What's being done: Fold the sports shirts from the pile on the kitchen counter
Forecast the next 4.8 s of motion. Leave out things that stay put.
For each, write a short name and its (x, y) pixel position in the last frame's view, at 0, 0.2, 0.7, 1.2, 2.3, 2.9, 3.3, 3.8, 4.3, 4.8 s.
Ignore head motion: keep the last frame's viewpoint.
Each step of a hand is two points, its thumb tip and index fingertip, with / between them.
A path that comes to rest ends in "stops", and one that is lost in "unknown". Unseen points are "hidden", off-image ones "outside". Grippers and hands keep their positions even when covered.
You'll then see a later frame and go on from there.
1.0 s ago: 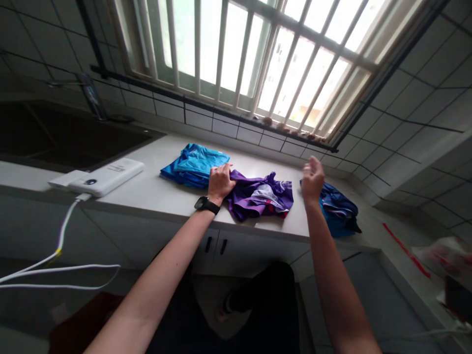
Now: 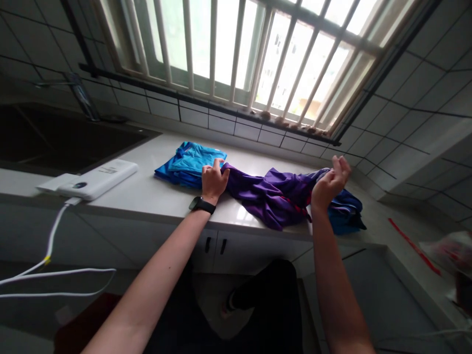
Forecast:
purple sports shirt with a red-striped sleeve: (271, 195) (266, 196) (266, 195) (268, 194) (249, 174) (270, 216) (249, 184) (231, 174) (241, 197) (271, 201)
left hand: (228, 166)/(224, 161) (229, 170)/(227, 165) (246, 193)/(245, 181) (232, 154)/(231, 155) (194, 73)/(186, 54) (279, 200)/(275, 189) (259, 94)/(248, 106) (182, 87)/(185, 94) (216, 135)/(215, 130) (275, 196)/(271, 193)
right hand: (325, 169)/(322, 156) (283, 195)/(283, 193) (271, 208)/(279, 206) (294, 180)/(293, 189) (328, 141)/(317, 136) (291, 140)/(290, 162) (270, 219)/(269, 209) (310, 154)/(311, 158) (307, 151)/(303, 161) (349, 85)/(324, 93)

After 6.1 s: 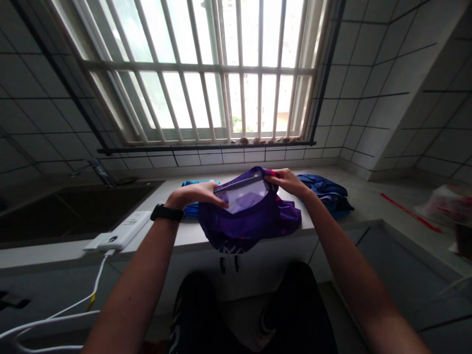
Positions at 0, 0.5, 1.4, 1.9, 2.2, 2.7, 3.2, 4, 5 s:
purple sports shirt with a red-striped sleeve: (247, 216) (241, 205) (242, 211) (249, 220) (252, 217) (255, 226) (254, 228) (254, 233) (271, 219)
right hand: (262, 179)/(270, 186) (274, 165)/(290, 175) (276, 178)/(276, 177) (264, 196)/(263, 191) (273, 213)/(276, 222) (283, 241)/(270, 236) (300, 223)/(292, 227) (275, 180)/(273, 180) (291, 165)/(291, 168)

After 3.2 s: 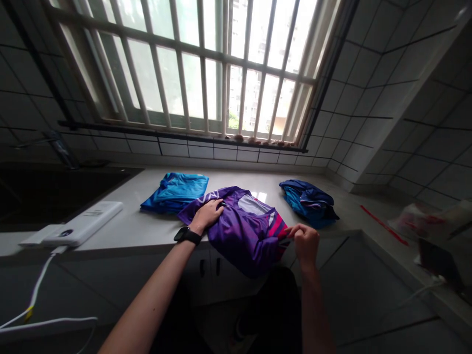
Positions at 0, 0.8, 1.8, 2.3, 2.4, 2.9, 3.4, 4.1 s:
purple sports shirt with a red-striped sleeve: (242, 230) (241, 235) (263, 222) (232, 232) (231, 230) (230, 228) (234, 226) (234, 226)
left hand: (223, 206)/(223, 199) (229, 217)/(227, 203) (232, 200)/(226, 199) (224, 197)/(228, 188) (224, 207)/(226, 202) (222, 196)/(223, 192) (224, 199)/(221, 197) (222, 198)/(220, 196)
right hand: (290, 229)/(281, 231) (269, 183)/(267, 182) (290, 169)/(289, 172) (260, 198)/(258, 193) (255, 208)/(255, 203) (256, 194)/(257, 190) (251, 195)/(250, 190) (230, 205)/(236, 201)

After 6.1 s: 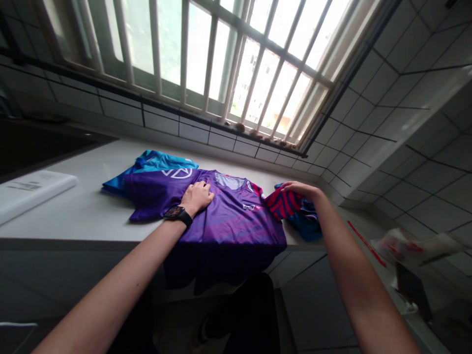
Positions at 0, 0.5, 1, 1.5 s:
right hand: (279, 191)/(279, 191) (261, 204)/(264, 205) (269, 197)/(269, 193) (255, 202)/(258, 196)

